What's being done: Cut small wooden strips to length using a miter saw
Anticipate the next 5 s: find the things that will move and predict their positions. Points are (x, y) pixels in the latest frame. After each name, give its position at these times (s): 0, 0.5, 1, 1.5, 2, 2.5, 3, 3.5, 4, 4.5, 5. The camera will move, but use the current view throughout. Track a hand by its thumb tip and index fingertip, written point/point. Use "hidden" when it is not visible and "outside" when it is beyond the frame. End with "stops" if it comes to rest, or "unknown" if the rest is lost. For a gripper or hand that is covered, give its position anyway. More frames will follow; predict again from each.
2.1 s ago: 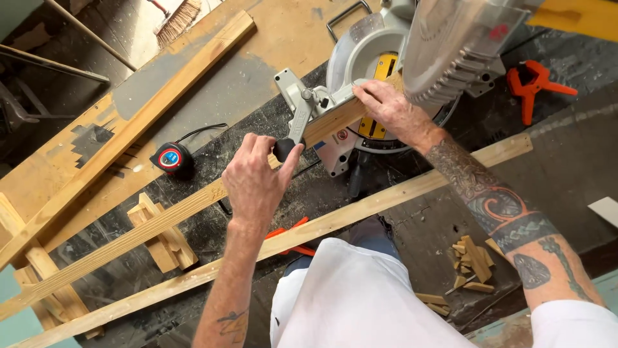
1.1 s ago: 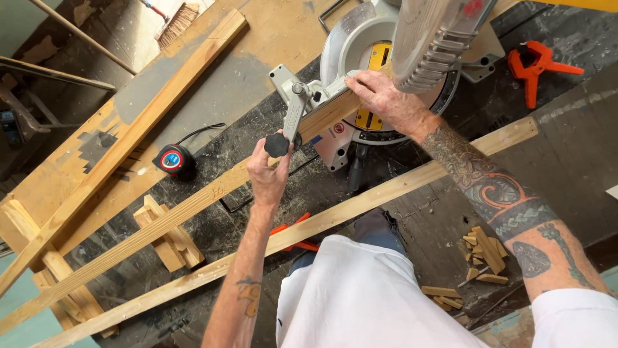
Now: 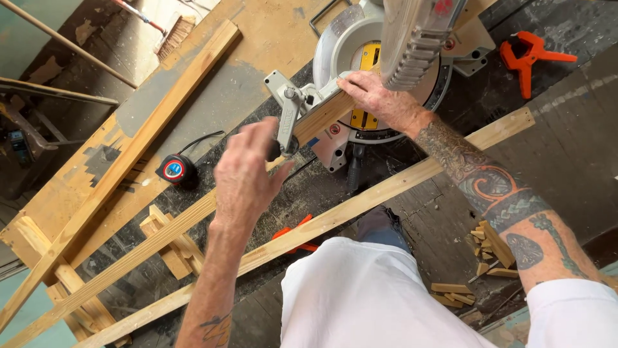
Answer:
long pine wood strip with rough patches: (210, 203) (209, 205) (209, 204) (208, 206) (205, 207) (233, 191) (215, 199) (232, 189) (195, 216) (219, 200) (235, 187)
left hand: (287, 161)/(277, 133) (281, 165)/(272, 129) (290, 151)/(261, 144) (291, 153)/(261, 151) (303, 155)/(263, 138) (291, 145)/(271, 154) (303, 127)/(273, 156) (296, 157)/(273, 145) (288, 145)/(271, 152) (307, 157)/(300, 141) (337, 125)/(341, 110)

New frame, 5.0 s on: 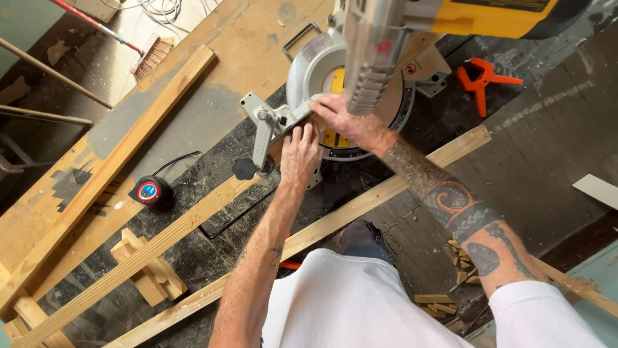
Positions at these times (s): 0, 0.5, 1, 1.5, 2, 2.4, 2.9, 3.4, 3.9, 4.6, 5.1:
long pine wood strip with rough patches: (209, 206) (205, 208) (200, 212) (200, 211) (197, 215) (192, 213) stops
left hand: (309, 143)/(312, 128) (311, 139)/(314, 128) (305, 149)/(307, 132) (309, 144)/(309, 137) (307, 142)/(307, 135) (303, 141)/(303, 131) (302, 139)/(301, 128) (296, 133)/(296, 125) (296, 131)/(298, 125) (303, 134)/(302, 129) (314, 135)/(310, 128)
right hand: (323, 119)/(309, 100) (356, 129)/(346, 105) (355, 131)/(343, 104) (340, 126)/(319, 89) (338, 126)/(319, 85) (322, 134)/(303, 91) (317, 130)/(304, 85) (330, 121)/(321, 85) (330, 121)/(330, 92) (334, 119)/(338, 97) (329, 125)/(312, 87)

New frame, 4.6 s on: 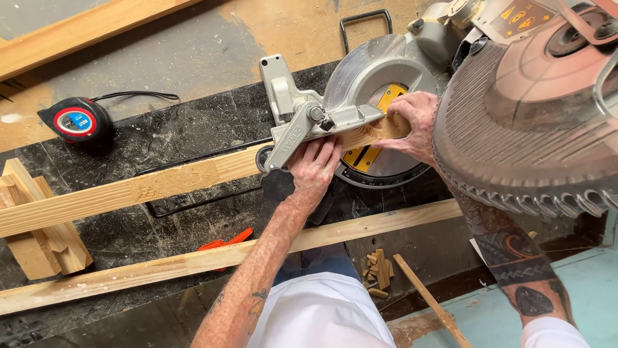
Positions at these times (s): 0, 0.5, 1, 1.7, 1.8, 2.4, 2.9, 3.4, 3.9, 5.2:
left hand: (339, 148)/(340, 142) (348, 154)/(348, 144) (363, 126)/(360, 99) (367, 138)/(357, 101) (365, 131)/(359, 101) (351, 131)/(355, 106) stops
right hand: (373, 143)/(391, 123) (365, 147)/(371, 99) (372, 146)/(373, 103) (367, 147)/(377, 109) (368, 151)/(375, 106) (251, 201)/(282, 176) (266, 187)/(268, 173) (265, 192)/(283, 179) (274, 202)/(269, 198) (273, 202)/(256, 201)

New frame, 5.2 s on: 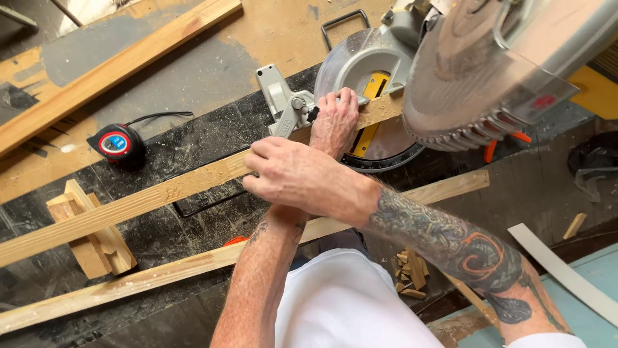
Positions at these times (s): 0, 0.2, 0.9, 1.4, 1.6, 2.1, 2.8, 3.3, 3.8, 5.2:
long pine wood strip with rough patches: (179, 187) (181, 186) (181, 185) (181, 184) (181, 186) (181, 185) (182, 185) (180, 182) (189, 178) (181, 186)
left hand: (346, 124)/(344, 96) (343, 116)/(344, 94) (348, 129)/(348, 94) (349, 119)/(347, 94) (346, 130)/(348, 93) (345, 125)/(347, 94) (348, 113)/(349, 93) (348, 104)/(346, 87) (346, 105)/(344, 96) (274, 165)/(266, 135)
right hand: (264, 177)/(248, 176) (265, 200)/(249, 200) (367, 129)/(373, 97) (368, 131)/(374, 103) (368, 126)/(373, 104) (367, 122)/(372, 113) (368, 132)/(371, 97) (366, 96)/(356, 87) (360, 93)/(352, 94) (360, 98)/(350, 93)

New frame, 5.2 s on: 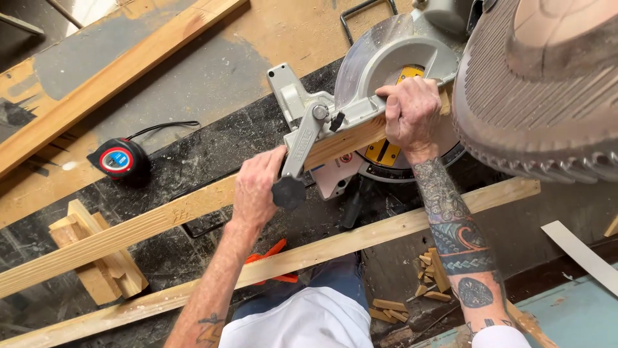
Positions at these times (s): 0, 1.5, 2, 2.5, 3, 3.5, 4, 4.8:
long pine wood strip with rough patches: (186, 208) (201, 206) (192, 205) (193, 204) (191, 206) (195, 204) (194, 206) (187, 206)
left hand: (291, 177)/(281, 144) (371, 124)/(372, 95) (379, 132)/(388, 91) (380, 133)/(384, 94) (382, 110)/(374, 94) (381, 118)/(375, 98) (378, 121)/(380, 91) (284, 183)/(271, 156)
right hand: (392, 98)/(379, 91) (429, 123)/(422, 103) (408, 131)/(407, 95) (414, 126)/(410, 96) (413, 132)/(408, 91) (401, 133)/(398, 95) (400, 135)/(397, 96) (395, 136)/(402, 99)

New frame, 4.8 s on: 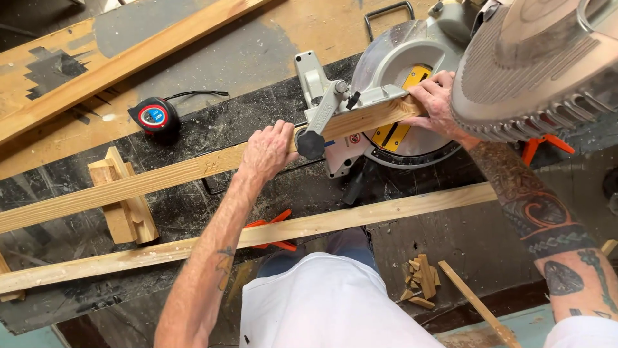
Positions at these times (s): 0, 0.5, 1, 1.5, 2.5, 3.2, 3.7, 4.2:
left hand: (296, 158)/(288, 132) (299, 159)/(289, 134) (298, 158)/(287, 134) (286, 145)/(287, 135) (293, 157)/(290, 133) (334, 155)/(310, 138) (320, 158)/(309, 142) (319, 159)/(308, 138)
right hand: (399, 125)/(409, 93) (400, 126)/(411, 95) (393, 87)/(385, 85) (429, 97)/(436, 90) (426, 120)/(443, 96) (427, 130)/(435, 105) stops

